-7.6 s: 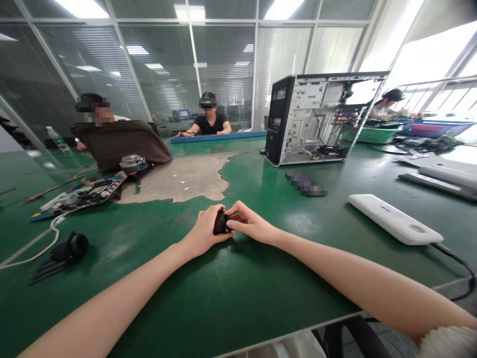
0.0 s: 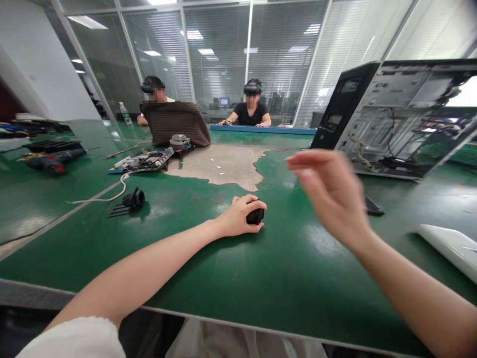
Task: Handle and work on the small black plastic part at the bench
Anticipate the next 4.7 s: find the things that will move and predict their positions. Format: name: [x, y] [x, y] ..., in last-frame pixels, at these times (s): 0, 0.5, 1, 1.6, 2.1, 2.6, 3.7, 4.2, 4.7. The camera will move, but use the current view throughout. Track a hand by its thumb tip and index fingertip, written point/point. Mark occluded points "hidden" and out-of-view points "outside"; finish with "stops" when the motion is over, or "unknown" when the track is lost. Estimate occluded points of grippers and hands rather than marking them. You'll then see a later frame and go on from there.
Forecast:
left hand: [262, 227]/[267, 211] [263, 227]/[267, 200] [266, 231]/[265, 203] stops
right hand: [285, 182]/[280, 172] [262, 212]/[258, 208] [261, 213]/[262, 208] [261, 211]/[263, 208] [262, 212]/[264, 208] stops

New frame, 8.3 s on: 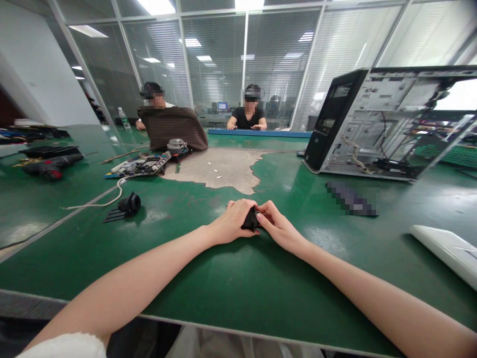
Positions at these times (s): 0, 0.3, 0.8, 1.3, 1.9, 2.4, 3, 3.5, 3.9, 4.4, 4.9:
right hand: [258, 216]/[257, 214] [258, 217]/[255, 215] [257, 216]/[257, 212] [258, 220]/[256, 216] [258, 223]/[258, 216] [257, 225]/[258, 217] [257, 227]/[258, 217] [257, 224]/[258, 215] [256, 219]/[258, 213] [258, 219]/[259, 214] [258, 223]/[262, 215]

